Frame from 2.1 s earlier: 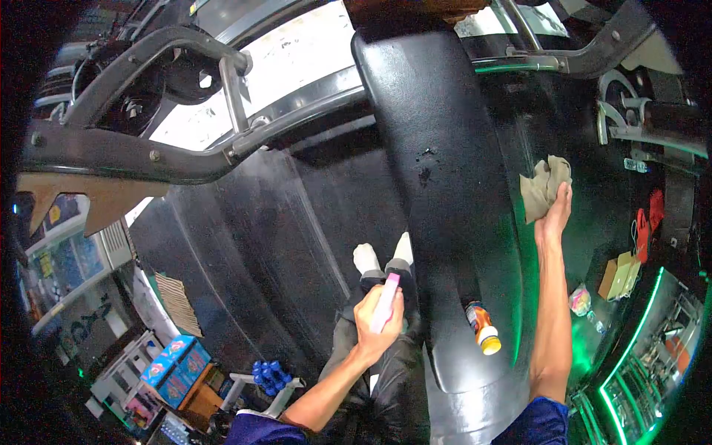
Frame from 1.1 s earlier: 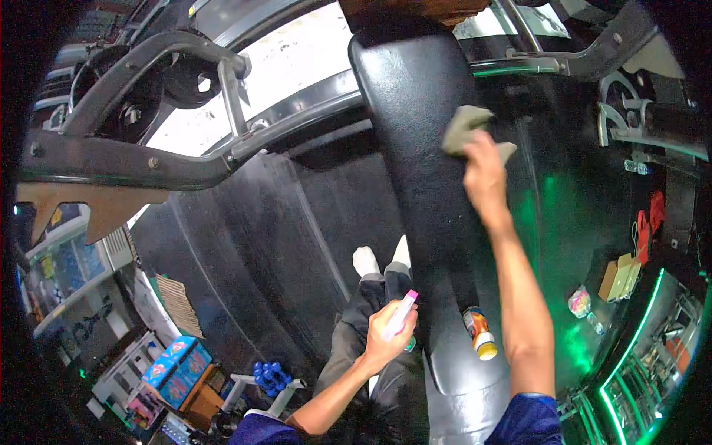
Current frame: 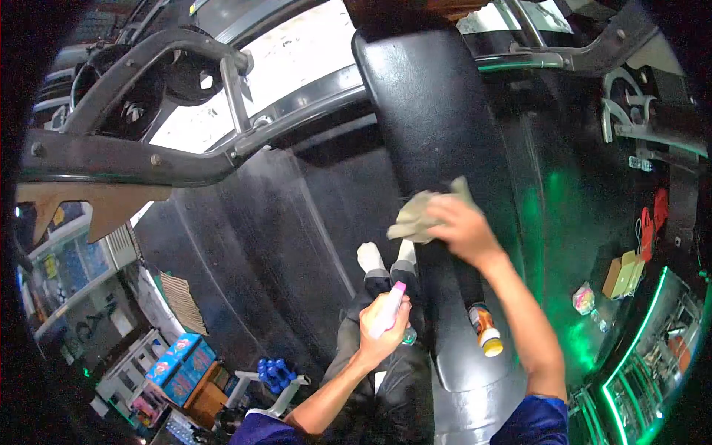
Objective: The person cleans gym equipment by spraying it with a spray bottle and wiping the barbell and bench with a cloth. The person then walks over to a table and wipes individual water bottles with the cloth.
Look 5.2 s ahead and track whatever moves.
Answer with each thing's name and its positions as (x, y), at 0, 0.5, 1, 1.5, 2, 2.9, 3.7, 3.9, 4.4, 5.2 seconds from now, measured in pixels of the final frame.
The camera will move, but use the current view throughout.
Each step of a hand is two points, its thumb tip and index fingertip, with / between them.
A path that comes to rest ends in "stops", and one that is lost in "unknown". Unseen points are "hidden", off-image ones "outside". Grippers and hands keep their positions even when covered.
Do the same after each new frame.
olive-green cleaning cloth: (424, 215) (418, 238) (514, 155) (459, 222) (404, 120) (388, 172) (471, 207) (419, 189) (342, 347) outside
clear spray bottle with pink nozzle: (392, 311) (398, 315) (389, 310) (387, 310) (368, 315) (361, 330) (396, 363) (393, 367) (355, 433) outside
left hand: (407, 306)/(406, 299) (411, 308)/(411, 303) (403, 301)/(402, 297) (403, 301)/(401, 296) (383, 306)/(381, 302) (376, 321)/(376, 315) (410, 355)/(408, 350) (408, 360)/(406, 355) (373, 432)/(369, 421) outside
right hand: (444, 232)/(436, 230) (412, 269)/(404, 264) (516, 163)/(517, 151) (478, 246)/(462, 235) (400, 129)/(386, 120) (396, 186)/(391, 187) (493, 217)/(485, 205) (438, 207)/(431, 197) (347, 348)/(342, 328) outside

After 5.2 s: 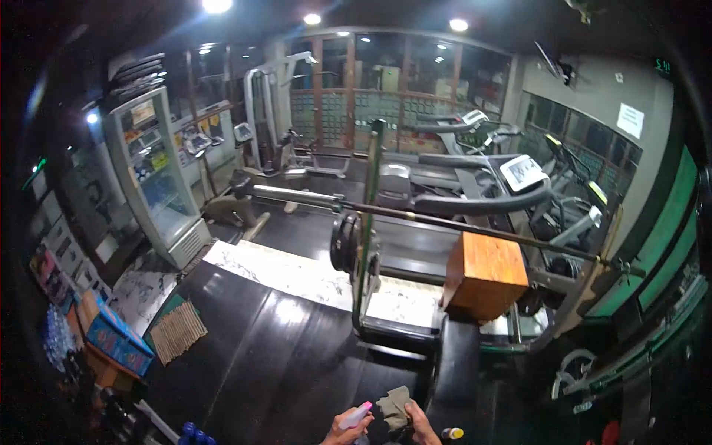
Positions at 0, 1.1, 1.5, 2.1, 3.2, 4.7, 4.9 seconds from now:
olive-green cleaning cloth: (394, 406) (172, 331) (142, 324) (96, 314) (77, 305) (68, 298) (63, 283)
clear spray bottle with pink nozzle: (356, 421) (164, 379) (126, 367) (84, 343) (57, 320) (68, 340) (68, 340)
left hand: (372, 422)/(372, 407) (154, 365)/(144, 361) (114, 350)/(105, 346) (76, 328)/(72, 329) (51, 309)/(50, 311) (54, 310)/(53, 310) (59, 284)/(59, 285)
right hand: (403, 404)/(399, 395) (172, 325)/(172, 320) (139, 316)/(142, 316) (94, 302)/(96, 313) (74, 298)/(80, 300) (68, 294)/(69, 294) (66, 285)/(67, 283)

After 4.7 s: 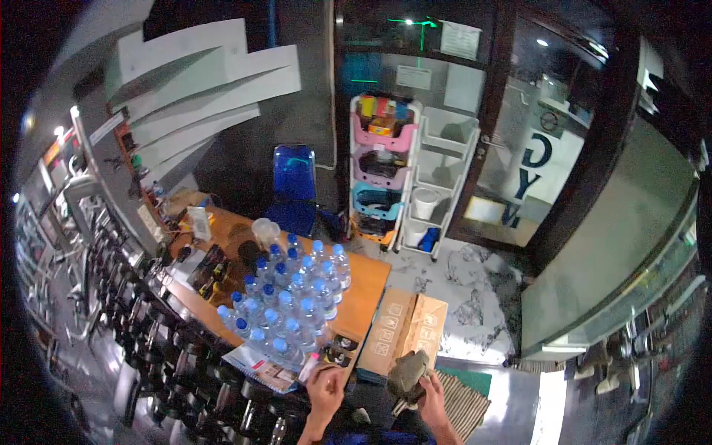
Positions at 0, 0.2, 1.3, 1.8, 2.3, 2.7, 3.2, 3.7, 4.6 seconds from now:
olive-green cleaning cloth: (407, 378) (436, 371) (548, 286) (527, 234) (484, 195) (450, 195) (423, 182) (390, 170) (318, 186)
left hand: (341, 375)/(338, 367) (426, 381)/(422, 368) (506, 288)/(501, 291) (520, 236)/(513, 226) (487, 198)/(482, 196) (448, 179)/(443, 177) (428, 169)/(428, 174) (392, 182)/(389, 187) (322, 189)/(320, 193)
right hand: (418, 380)/(418, 369) (438, 381)/(443, 369) (581, 260)/(577, 263) (523, 225)/(521, 227) (489, 202)/(482, 196) (449, 200)/(444, 199) (431, 187)/(422, 190) (385, 162)/(376, 162) (311, 177)/(300, 189)

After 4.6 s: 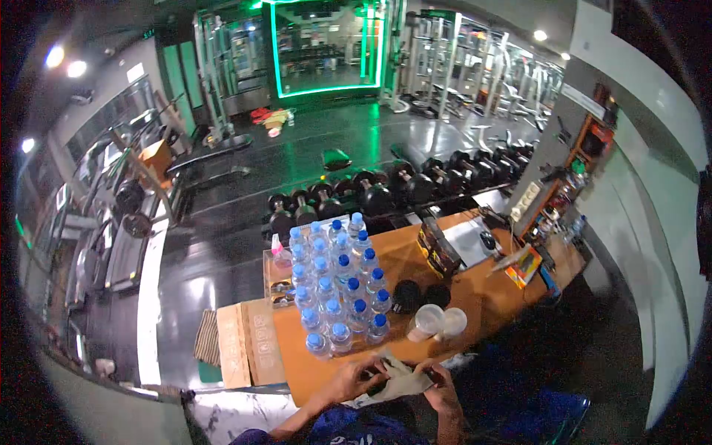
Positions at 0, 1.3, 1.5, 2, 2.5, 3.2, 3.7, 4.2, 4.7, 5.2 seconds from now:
olive-green cleaning cloth: (400, 382) (404, 381) (400, 380) (379, 391) (372, 386) (366, 369) (301, 422) (289, 410) (279, 370) (244, 369)
water bottle with light blue cap: (318, 344) (318, 344) (318, 344) (321, 345) (318, 363) (313, 382) (312, 421) (292, 414) (267, 398) (258, 388)
left hand: (382, 377)/(381, 371) (378, 360)/(373, 344) (326, 355)/(302, 347) (331, 352)/(308, 338) (327, 368)/(306, 353) (324, 395)/(313, 380) (316, 437)/(307, 409) (289, 436)/(284, 406) (257, 415)/(256, 388) (249, 402)/(246, 376)
right hand: (431, 386)/(426, 361) (414, 347)/(394, 345) (409, 368)/(393, 368) (388, 380)/(378, 379) (382, 378)/(373, 372) (393, 364)/(377, 349) (300, 429)/(296, 417) (290, 417)/(287, 402) (278, 372)/(287, 368) (243, 375)/(247, 368)

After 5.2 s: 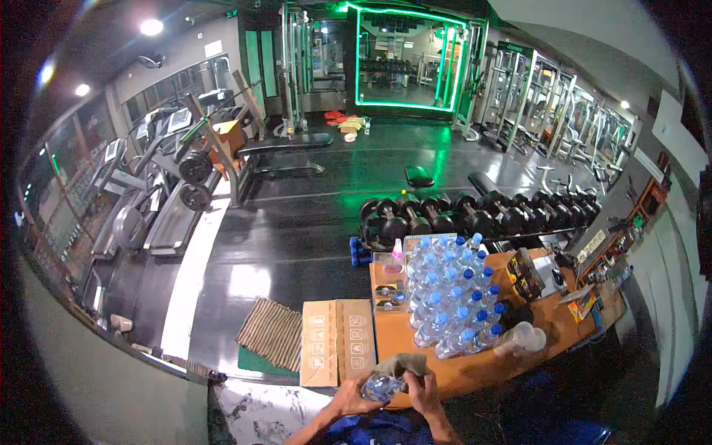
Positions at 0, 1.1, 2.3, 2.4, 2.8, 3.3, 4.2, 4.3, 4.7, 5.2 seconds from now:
olive-green cleaning cloth: (403, 367) (433, 338) (415, 348) (410, 347) (405, 388) (388, 380) (392, 363) (399, 385) (401, 352) (397, 353)
water bottle with light blue cap: (379, 388) (393, 376) (402, 399) (400, 395) (392, 373) (390, 373) (387, 382) (383, 376) (390, 383) (392, 395)
left hand: (385, 402)/(377, 376) (405, 390)/(392, 366) (395, 364)/(404, 359) (396, 365)/(401, 356) (378, 349)/(398, 355) (372, 356)/(391, 361) (365, 359)/(385, 360) (362, 354)/(390, 359) (375, 360)/(391, 366) (385, 367)/(399, 368)
right hand: (403, 373)/(402, 367) (434, 340)/(429, 337) (414, 358)/(430, 329) (402, 364)/(416, 338) (415, 393)/(412, 377) (402, 388)/(395, 372) (402, 387)/(396, 370) (412, 395)/(401, 380) (403, 373)/(397, 355) (410, 358)/(413, 338)

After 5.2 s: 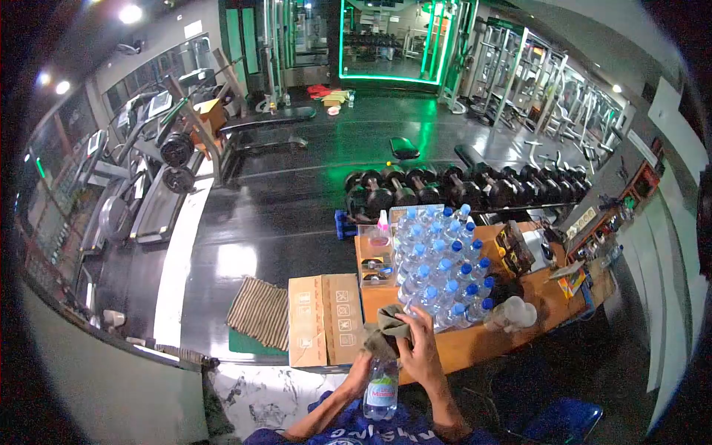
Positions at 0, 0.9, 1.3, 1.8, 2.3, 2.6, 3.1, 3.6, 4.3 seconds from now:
olive-green cleaning cloth: (385, 332) (386, 329) (410, 340) (379, 402) (370, 370) (393, 346) (359, 395) (353, 367) (359, 395)
water bottle with light blue cap: (382, 376) (382, 375) (384, 368) (356, 332) (357, 326) (358, 336) (339, 334) stops
left hand: (373, 346)/(388, 347) (360, 340)/(384, 345) (380, 349)/(392, 349) (331, 314)/(364, 318) (329, 315)/(363, 318) (334, 316)/(365, 320) (311, 317)/(349, 324) (328, 322)/(352, 324) (319, 320)/(351, 320)
right hand: (399, 336)/(401, 315) (394, 339)/(393, 318) (418, 344)/(420, 329) (391, 405)/(378, 391) (376, 380)/(371, 365) (391, 352)/(393, 334) (366, 394)/(352, 379) (362, 375)/(350, 360) (381, 396)/(364, 381)

